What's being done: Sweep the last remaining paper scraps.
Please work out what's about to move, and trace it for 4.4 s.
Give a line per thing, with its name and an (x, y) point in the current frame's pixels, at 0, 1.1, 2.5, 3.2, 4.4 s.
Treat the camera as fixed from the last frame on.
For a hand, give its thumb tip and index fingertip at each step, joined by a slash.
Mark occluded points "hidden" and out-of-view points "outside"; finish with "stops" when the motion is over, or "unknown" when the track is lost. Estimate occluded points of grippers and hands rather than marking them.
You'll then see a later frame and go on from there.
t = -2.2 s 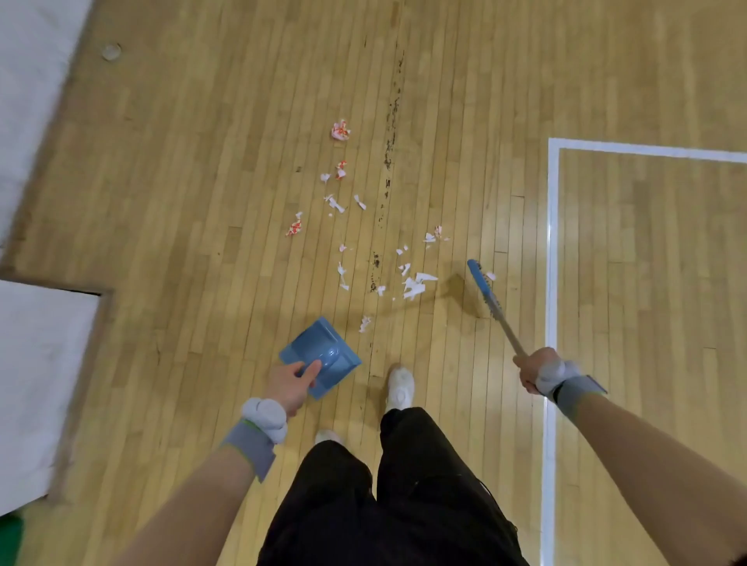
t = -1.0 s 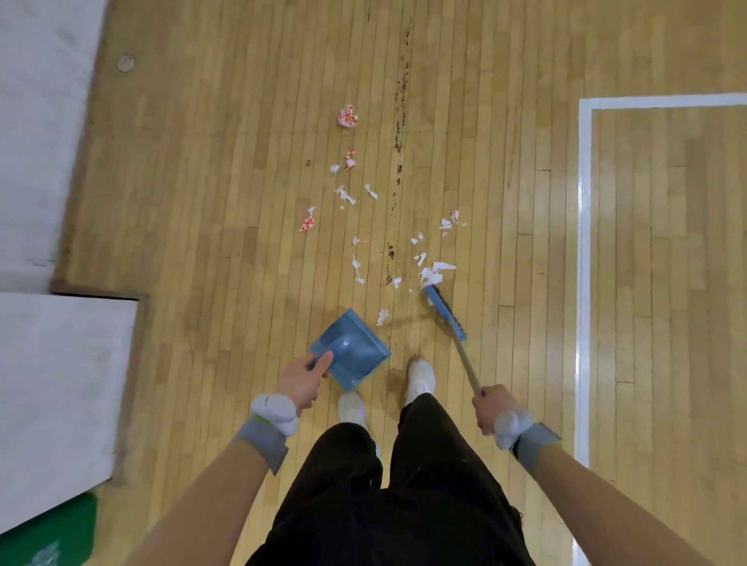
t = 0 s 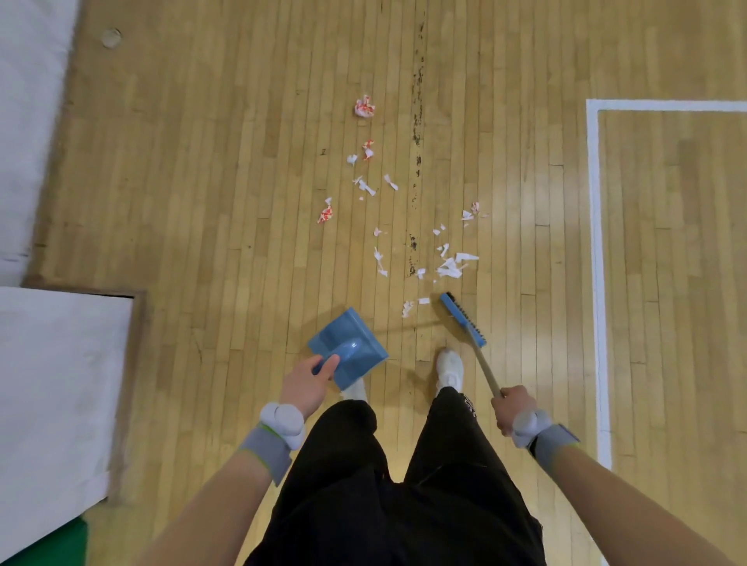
blue long-handled dustpan: (349, 347) (269, 312) (249, 311) (237, 320) (243, 240)
blue broom: (463, 320) (390, 304) (299, 290) (265, 321) (290, 163)
left hand: (333, 355)/(326, 379) (250, 332)/(248, 335) (209, 322)/(207, 333) (207, 349)/(210, 362) (215, 259)/(219, 263)
right hand: (500, 404)/(496, 407) (412, 384)/(410, 390) (350, 360)/(349, 370) (327, 375)/(330, 383) (366, 210)/(369, 216)

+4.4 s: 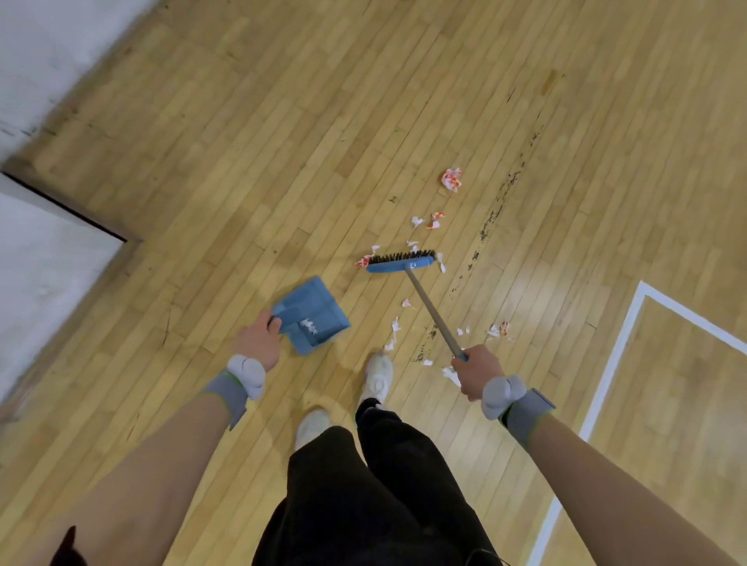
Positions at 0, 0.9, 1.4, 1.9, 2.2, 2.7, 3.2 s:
blue long-handled dustpan: (310, 315) (329, 294) (329, 293) (328, 295) (330, 296) (328, 301) (321, 304)
blue broom: (402, 263) (375, 279) (424, 216) (407, 249) (360, 290) (384, 267) (407, 302)
small red-and-white paper scrap: (363, 261) (321, 318) stops
left hand: (273, 326)/(272, 326) (269, 315)/(274, 317) (276, 308)/(272, 309) (276, 310)/(272, 310) (270, 314)/(278, 317) (262, 323)/(272, 322) (263, 320)/(273, 320)
right hand: (460, 361)/(460, 369) (492, 384)/(488, 390) (487, 295)/(488, 303) (464, 324)/(466, 336) (448, 368)/(450, 378) (470, 366)/(465, 372) (443, 410)/(438, 415)

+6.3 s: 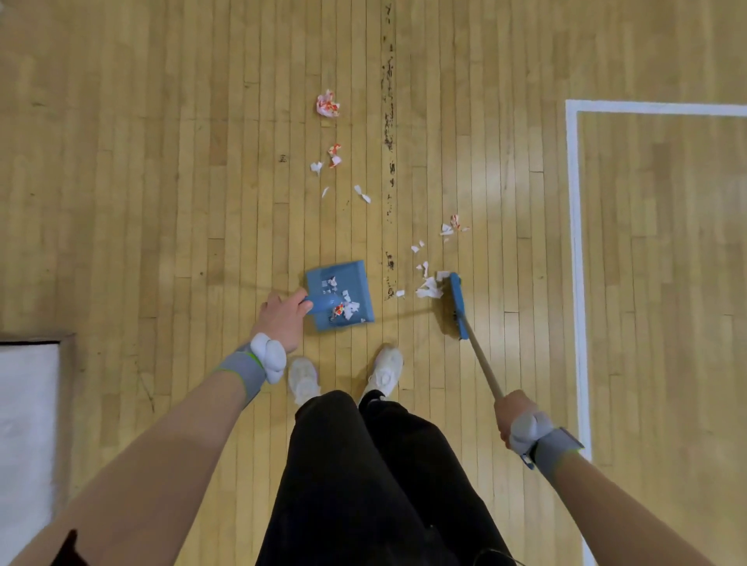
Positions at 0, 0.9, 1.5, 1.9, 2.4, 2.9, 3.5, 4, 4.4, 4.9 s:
blue long-handled dustpan: (340, 295) (347, 295) (316, 298) (263, 321) (168, 402) outside outside outside outside hidden
blue broom: (459, 307) (396, 296) (365, 311) (356, 312) (266, 353) (242, 500) outside outside outside outside
small red-and-white paper scrap: (338, 310) (345, 305) (312, 311) (265, 337) (172, 419) outside outside outside outside hidden
clump of white paper scraps: (432, 286) (357, 295) (345, 294) (328, 303) (283, 326) (252, 365) (108, 495) outside outside outside
left hand: (296, 308)/(303, 307) (305, 299)/(305, 301) (307, 345)/(301, 349) (240, 396)/(235, 398) (190, 495)/(186, 509) outside outside outside outside outside
right hand: (502, 412)/(507, 416) (444, 413)/(441, 416) (420, 438)/(418, 450) (377, 448)/(365, 461) (324, 477)/(311, 500) outside outside outside outside outside

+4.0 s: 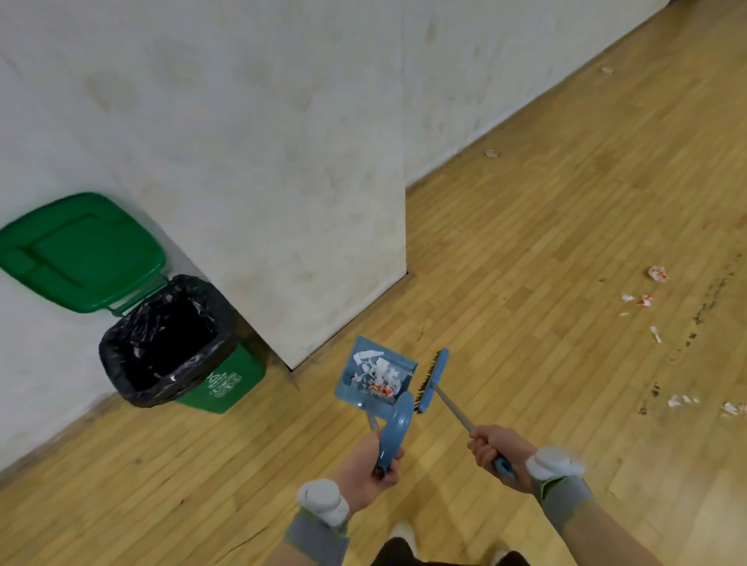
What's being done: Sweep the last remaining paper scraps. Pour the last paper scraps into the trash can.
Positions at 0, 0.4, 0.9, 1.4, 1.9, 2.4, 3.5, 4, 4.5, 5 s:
blue long-handled dustpan: (376, 378) (282, 429) (89, 453) outside (28, 344) (30, 349) (84, 391) (300, 405) (495, 378) (563, 307)
blue broom: (432, 380) (367, 437) (255, 485) (152, 458) (161, 441) (149, 467) (249, 456) (429, 463) (562, 438) (628, 346)
small red-and-white paper scrap: (382, 390) (290, 444) (104, 471) outside (10, 367) hidden hidden hidden hidden hidden
clump of white paper scraps: (377, 371) (285, 418) (104, 446) outside (21, 358) hidden hidden hidden hidden hidden
left hand: (388, 440)/(393, 440) (297, 521)/(301, 515) (105, 539)/(94, 545) outside outside outside (113, 469)/(101, 471) (325, 449)/(329, 447) (479, 363)/(485, 371) (551, 270)/(556, 287)
right hand: (474, 438)/(481, 440) (410, 494)/(410, 497) (301, 528)/(298, 532) (195, 509)/(191, 509) (193, 504)/(186, 502) (184, 516)/(178, 515) (277, 512)/(271, 515) (455, 519)/(461, 523) (570, 502)/(576, 513) (644, 401)/(645, 401)

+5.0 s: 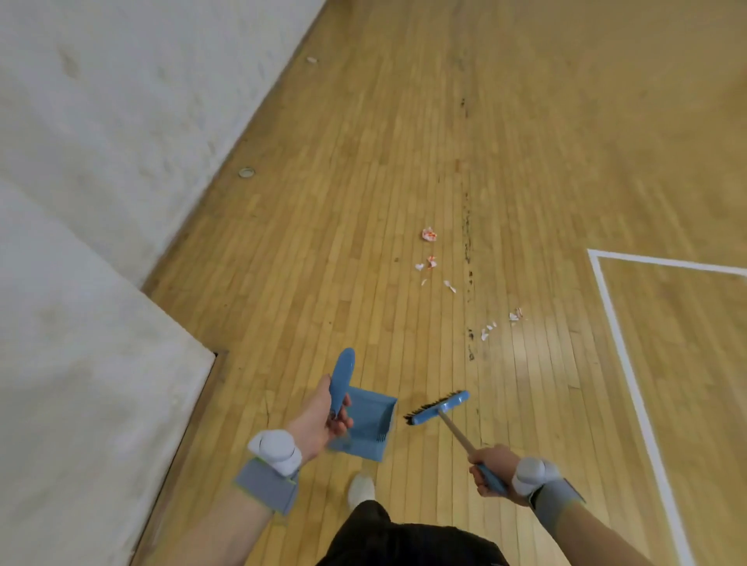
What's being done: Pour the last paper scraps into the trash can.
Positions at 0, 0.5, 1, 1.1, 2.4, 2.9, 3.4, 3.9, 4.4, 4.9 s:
blue long-handled dustpan: (363, 422) (387, 320) (413, 236) (414, 231) (416, 231) (418, 234) (418, 233) (420, 235) (406, 242) (396, 251)
blue broom: (438, 407) (461, 265) (463, 213) (463, 208) (441, 220) (445, 194) (436, 222) (432, 221) (472, 229) (428, 249)
large crumpled red-and-white paper ball: (428, 235) (428, 235) (428, 235) (428, 235) (428, 235) (428, 235) (428, 227) (428, 231) (418, 240) (407, 249)
small red-and-white paper scrap: (432, 261) (432, 261) (432, 261) (432, 261) (432, 261) (432, 261) (432, 250) (421, 264) (421, 264) (413, 266)
left hand: (332, 378)/(345, 403) (382, 285)/(381, 308) (409, 234)/(411, 247) (409, 231)/(412, 242) (397, 239)/(398, 246) (396, 239)/(395, 250) (398, 237)/(397, 248) (396, 240)/(398, 246) (382, 240)/(380, 248) (378, 254)/(379, 258)
right hand: (474, 467)/(475, 470) (493, 337)/(491, 343) (501, 257)/(501, 257) (500, 249)/(500, 252) (507, 249)/(505, 252) (489, 226)/(492, 231) (487, 254)/(488, 254) (502, 261)/(501, 265) (503, 263)/(506, 271) (455, 294)/(455, 300)

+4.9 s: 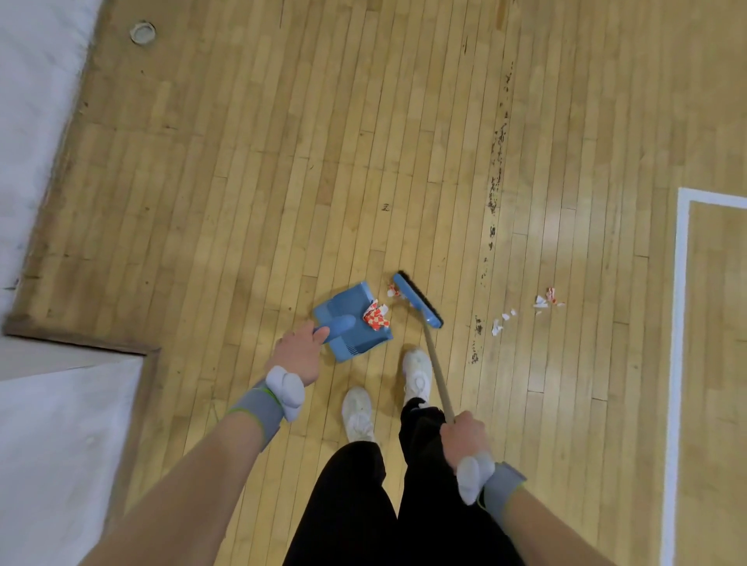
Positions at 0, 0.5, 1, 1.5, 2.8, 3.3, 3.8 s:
blue long-handled dustpan: (353, 321) (343, 333) (354, 336) (430, 344) (509, 338) (472, 310) (440, 285)
blue broom: (418, 300) (386, 317) (368, 336) (561, 281) (647, 379) (583, 340) (500, 305)
large crumpled red-and-white paper ball: (375, 316) (339, 362) (359, 366) (466, 369) (575, 368) (530, 324) (485, 278)
small red-and-white paper scrap: (394, 292) (362, 334) hidden hidden hidden hidden hidden
small red-and-white paper scrap: (546, 299) (546, 299) (546, 299) (546, 299) (546, 299) (546, 299) (488, 286)
left hand: (315, 338)/(319, 340) (316, 345)/(317, 347) (316, 342)/(314, 350) (376, 371)/(371, 390) (462, 342)/(448, 359) unknown
right hand: (454, 425)/(454, 431) (445, 450)/(447, 464) (446, 473)/(447, 485) (634, 420)/(633, 432) (683, 500)/(686, 527) (616, 458)/(610, 468) (519, 425)/(515, 428)

